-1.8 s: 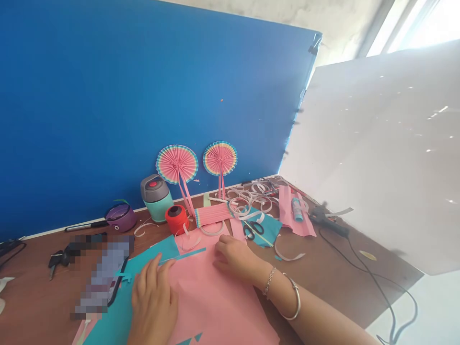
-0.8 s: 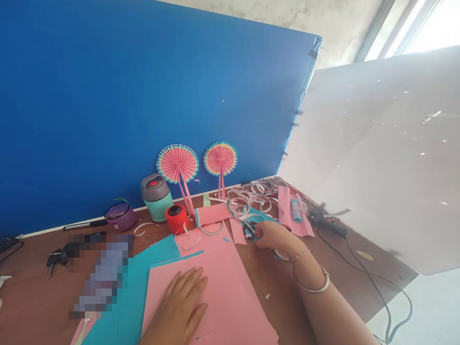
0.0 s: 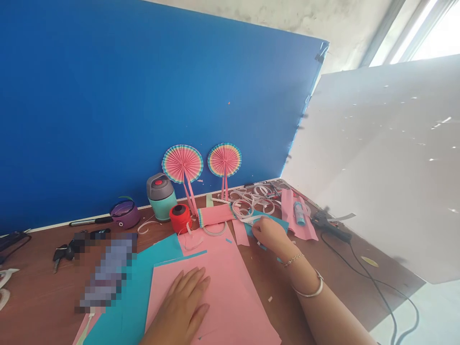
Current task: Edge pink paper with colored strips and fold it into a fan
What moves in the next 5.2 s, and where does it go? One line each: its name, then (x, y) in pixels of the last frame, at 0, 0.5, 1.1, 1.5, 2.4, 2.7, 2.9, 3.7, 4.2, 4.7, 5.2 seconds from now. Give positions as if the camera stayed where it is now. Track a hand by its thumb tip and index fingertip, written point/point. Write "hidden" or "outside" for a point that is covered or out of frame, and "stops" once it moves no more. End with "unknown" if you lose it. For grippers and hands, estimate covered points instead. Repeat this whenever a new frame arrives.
pink paper sheet with teal edge: (209, 304) (209, 304) (209, 304) (209, 304) (209, 304) (209, 304) (209, 304) (209, 304) (220, 309) (217, 314) (217, 317)
thin pale green paper strip: hidden hidden hidden hidden hidden hidden hidden hidden (212, 255) (197, 273) (196, 268)
left hand: (201, 304)/(212, 279) (202, 304)/(212, 280) (202, 304)/(212, 279) (201, 304)/(212, 280) (202, 305)/(212, 280) (202, 305)/(212, 280) (202, 305)/(213, 279) (202, 306)/(212, 286) (204, 298)/(213, 286) (189, 275)/(188, 276) (173, 277)/(170, 289)
right hand: (259, 229)/(257, 238) (251, 224)/(249, 228) (229, 238)/(229, 229) (247, 232)/(245, 235) (247, 213)/(242, 216) (259, 220)/(255, 221) (257, 226)/(255, 226) (258, 223)/(255, 226) (220, 253)/(223, 256) (212, 268)/(212, 273) (219, 256)/(213, 261)

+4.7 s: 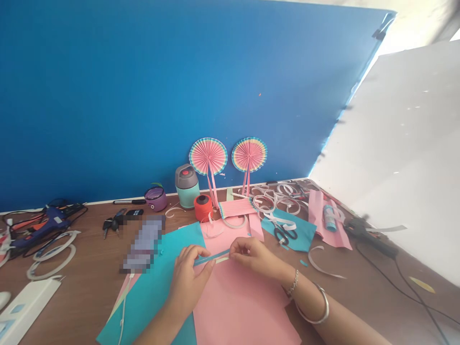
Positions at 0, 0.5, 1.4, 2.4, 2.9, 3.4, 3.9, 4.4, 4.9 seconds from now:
left hand: (211, 260)/(210, 261) (197, 259)/(194, 269) (186, 266)/(187, 275) (185, 268)/(187, 277) (185, 267)/(187, 277) (185, 267)/(187, 276) (184, 267)/(187, 277) (181, 268)/(187, 269) (212, 272)/(221, 255)
right hand: (233, 257)/(233, 262) (239, 248)/(233, 251) stops

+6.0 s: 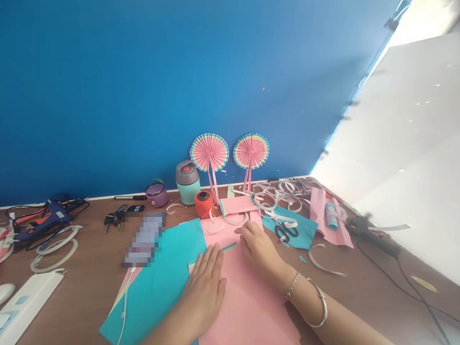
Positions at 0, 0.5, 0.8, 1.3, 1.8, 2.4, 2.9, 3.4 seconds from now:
small teal paper piece: (298, 228) (298, 228) (298, 228) (298, 228) (283, 240) (282, 232) (256, 218) (214, 242)
black-handled scissors: (284, 229) (284, 229) (284, 229) (284, 229) (284, 229) (284, 229) (276, 225) (271, 222)
left hand: (223, 278)/(224, 253) (220, 278)/(223, 253) (219, 278)/(223, 255) (212, 271)/(222, 262) (219, 276)/(226, 268) (215, 275)/(230, 273) (219, 264)/(212, 236) (207, 246)/(195, 258)
right hand: (245, 239)/(234, 236) (251, 264)/(241, 254) (248, 250)/(238, 244) (281, 220)/(276, 216) (284, 219)/(282, 218) (296, 215)/(292, 216) (269, 231)/(261, 228) (273, 223)/(271, 223)

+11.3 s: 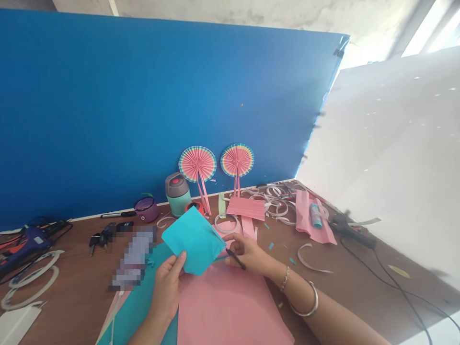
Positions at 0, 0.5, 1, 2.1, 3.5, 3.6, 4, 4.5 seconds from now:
small teal paper piece: (193, 241) (193, 240) (193, 241) (202, 247) (202, 247) (202, 247) (203, 249) (206, 251)
left hand: (188, 252)/(193, 253) (188, 253)/(193, 257) (187, 252)/(193, 256) (195, 256)/(194, 272) (195, 255)/(193, 273) (195, 255)/(193, 274) (196, 256)/(189, 278) (196, 257)/(190, 277)
right hand: (224, 263)/(221, 244) (225, 264)/(221, 244) (225, 263)/(223, 244) (223, 254)/(220, 240) (224, 256)/(221, 239) (224, 256)/(221, 239) (223, 253)/(221, 239) (224, 254)/(222, 234)

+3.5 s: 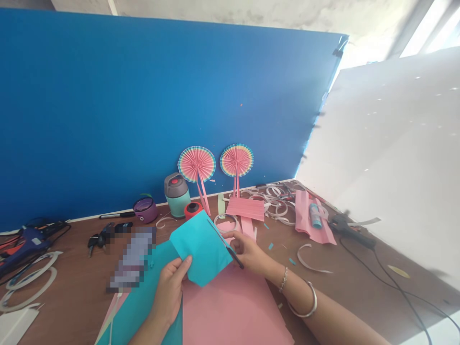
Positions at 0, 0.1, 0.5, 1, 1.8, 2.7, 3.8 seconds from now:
small teal paper piece: (201, 248) (201, 248) (202, 250) (205, 251) (207, 253) (208, 255) (170, 249)
black-handled scissors: (229, 248) (229, 248) (229, 248) (229, 247) (230, 246) (230, 245) (255, 231)
left hand: (194, 256)/(191, 274) (194, 256)/(192, 275) (195, 257)/(188, 279) (195, 258)/(189, 278) (199, 258)/(192, 278) (199, 259)/(195, 277) (209, 285)/(219, 265)
right hand: (223, 256)/(220, 239) (223, 257)/(221, 239) (222, 254)/(221, 239) (223, 254)/(222, 235) (222, 251)/(221, 234) (224, 250)/(223, 233) (249, 231)/(256, 228)

